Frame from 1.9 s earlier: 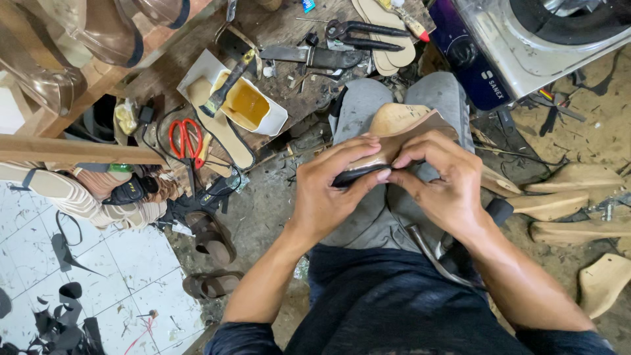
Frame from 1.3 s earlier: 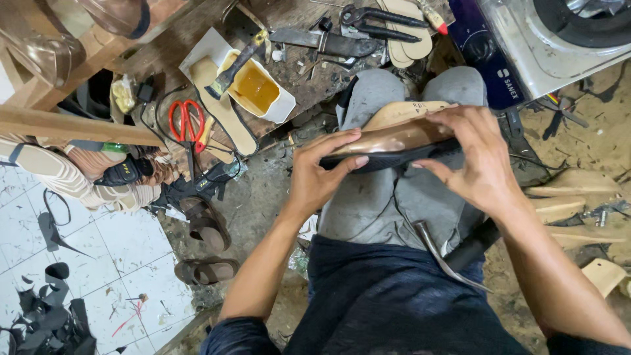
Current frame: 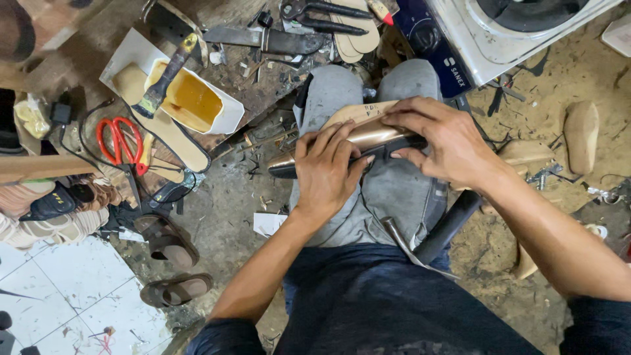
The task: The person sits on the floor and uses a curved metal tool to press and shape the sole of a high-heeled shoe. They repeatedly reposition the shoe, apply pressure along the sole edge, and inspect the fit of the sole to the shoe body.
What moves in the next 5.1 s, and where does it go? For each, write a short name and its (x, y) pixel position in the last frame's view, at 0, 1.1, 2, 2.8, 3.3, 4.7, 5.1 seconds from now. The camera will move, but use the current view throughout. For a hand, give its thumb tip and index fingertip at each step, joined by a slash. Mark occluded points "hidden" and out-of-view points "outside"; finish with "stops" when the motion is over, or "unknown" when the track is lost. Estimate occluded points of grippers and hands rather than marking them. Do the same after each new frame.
bronze shoe with black sole on a wooden last: (367, 136) (360, 139) (355, 137) (343, 143) (343, 141) (375, 122) (360, 141)
left hand: (370, 161)/(353, 154) (359, 168)/(349, 160) (351, 167)/(342, 152) (334, 171)/(319, 135) (330, 170)/(321, 138) (376, 146)/(368, 108) (324, 165)/(318, 132)
right hand: (396, 160)/(386, 118) (383, 160)/(386, 147) (370, 156)/(370, 128) (352, 171)/(345, 131) (340, 170)/(333, 133) (397, 141)/(396, 107) (400, 156)/(385, 111)

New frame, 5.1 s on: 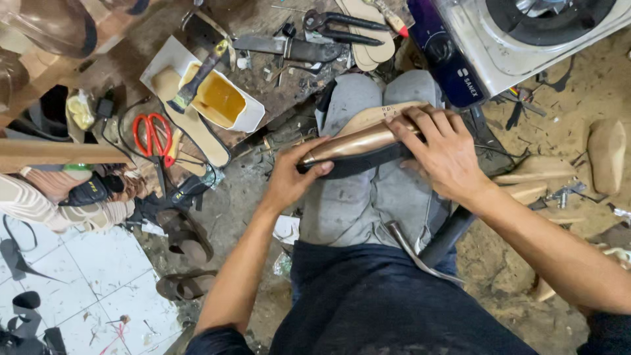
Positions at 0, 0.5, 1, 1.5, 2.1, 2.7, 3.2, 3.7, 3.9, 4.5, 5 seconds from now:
bronze shoe with black sole on a wooden last: (370, 143) (385, 137) (388, 120) (380, 146) (389, 202) (383, 200) (379, 190) (374, 178) (390, 176) (501, 48) outside
left hand: (335, 164)/(331, 133) (343, 105)/(345, 110) (345, 84)/(339, 97) (375, 124)/(368, 105) (390, 190)/(390, 164) (382, 171)/(385, 156) (378, 181)/(376, 162) (371, 174)/(365, 155) (356, 160)/(367, 146) (463, 61)/(482, 53) outside
right hand: (409, 159)/(394, 114) (422, 156)/(414, 93) (424, 143)/(431, 86) (390, 190)/(432, 133) (396, 177)/(394, 153) (391, 169)/(387, 154) (373, 197)/(391, 145) (355, 216)/(411, 150) (366, 208)/(426, 139) (469, 136)/(484, 113) (423, 149)/(429, 137)

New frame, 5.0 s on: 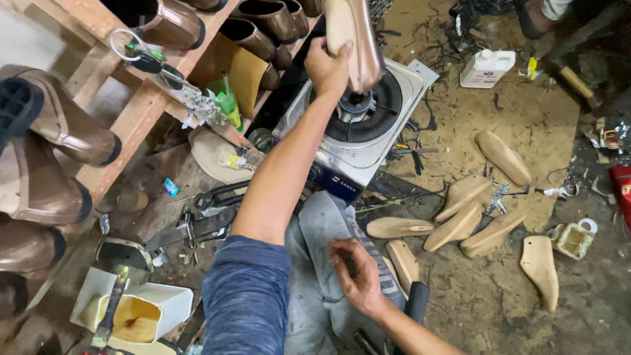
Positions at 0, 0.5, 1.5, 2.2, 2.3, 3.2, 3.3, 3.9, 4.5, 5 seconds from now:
bronze shoe with black sole on a wooden last: (355, 37) (344, 50) (375, 73) (289, 304) (299, 316) (319, 336) (321, 335) (322, 337) (314, 327) (312, 328)
curved metal cobbler's hammer with black handle: (412, 314) (412, 314) (412, 314) (412, 314) (401, 342) (414, 285) (407, 281) (421, 277) (416, 274) (390, 245)
left hand: (356, 28)/(333, 24) (339, 54)/(343, 37) (362, 67)/(366, 76) (277, 310)/(255, 258) (290, 324)/(261, 278) (287, 259)/(312, 252) (287, 253)/(317, 253) (286, 251)/(323, 264) stops
right hand: (337, 257)/(334, 247) (333, 259)/(330, 252) (334, 260)/(325, 255) (362, 319)/(349, 308) outside/(380, 348) (373, 306)/(358, 293) (369, 304)/(353, 290) (346, 310)/(336, 298) (340, 290)/(336, 277) (305, 278)/(295, 262)

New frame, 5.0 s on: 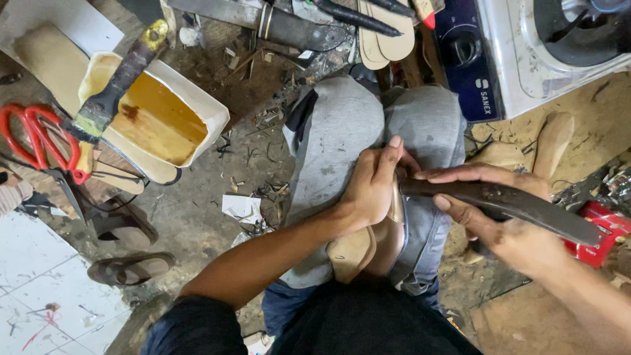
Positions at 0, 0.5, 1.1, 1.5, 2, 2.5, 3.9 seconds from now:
bronze shoe with black sole on a wooden last: (373, 235) (372, 239) (454, 276) (432, 274) (422, 275) (428, 268) (387, 200)
curved metal cobbler's hammer with black handle: (493, 199) (457, 148) (453, 195) (465, 219) (458, 233) (480, 253) (467, 280)
left hand: (395, 142)/(415, 173) (396, 128)/(425, 153) (546, 234)/(545, 219) (548, 271)/(530, 257) (543, 295)/(523, 285) (532, 301)/(513, 292) (409, 229)/(389, 204)
right hand: (439, 206)/(434, 179) (461, 195)/(447, 170) (520, 338)/(527, 302) outside/(534, 325) outside/(522, 324) (502, 337)/(513, 317) (456, 332)/(461, 316)

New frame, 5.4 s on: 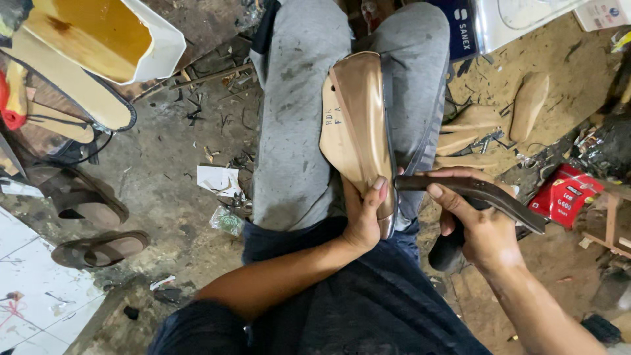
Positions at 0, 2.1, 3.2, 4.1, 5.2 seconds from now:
bronze shoe with black sole on a wooden last: (360, 133) outside (435, 14) (348, 167) (350, 158)
curved metal cobbler's hammer with black handle: (465, 197) (437, 173) (463, 182) (441, 187) (448, 128)
left hand: (379, 182)/(367, 157) outside (427, 40)/(430, 23) (373, 112)/(368, 84) (372, 113)/(371, 89)
right hand: (430, 191)/(431, 178) (390, 147)/(380, 139) (442, 147)/(420, 135) (435, 162)/(420, 146) (436, 133)/(428, 117)

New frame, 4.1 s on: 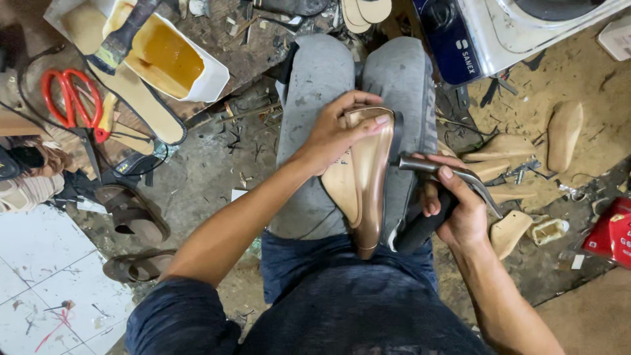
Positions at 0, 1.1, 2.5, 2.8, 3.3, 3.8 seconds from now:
bronze shoe with black sole on a wooden last: (363, 177) (362, 165) (474, 18) (464, 81) (432, 94) (356, 95)
curved metal cobbler's hammer with black handle: (446, 185) (444, 126) outside stops
left hand: (384, 125)/(380, 103) (381, 125)/(381, 105) (439, 25)/outside (415, 113)/(442, 29) (377, 147)/(410, 55) (316, 117)/(335, 75)
right hand: (447, 172)/(432, 158) (441, 138)/(434, 126) outside (620, 28)/(573, 27) (571, 51)/(531, 49) (501, 246)/(507, 222)

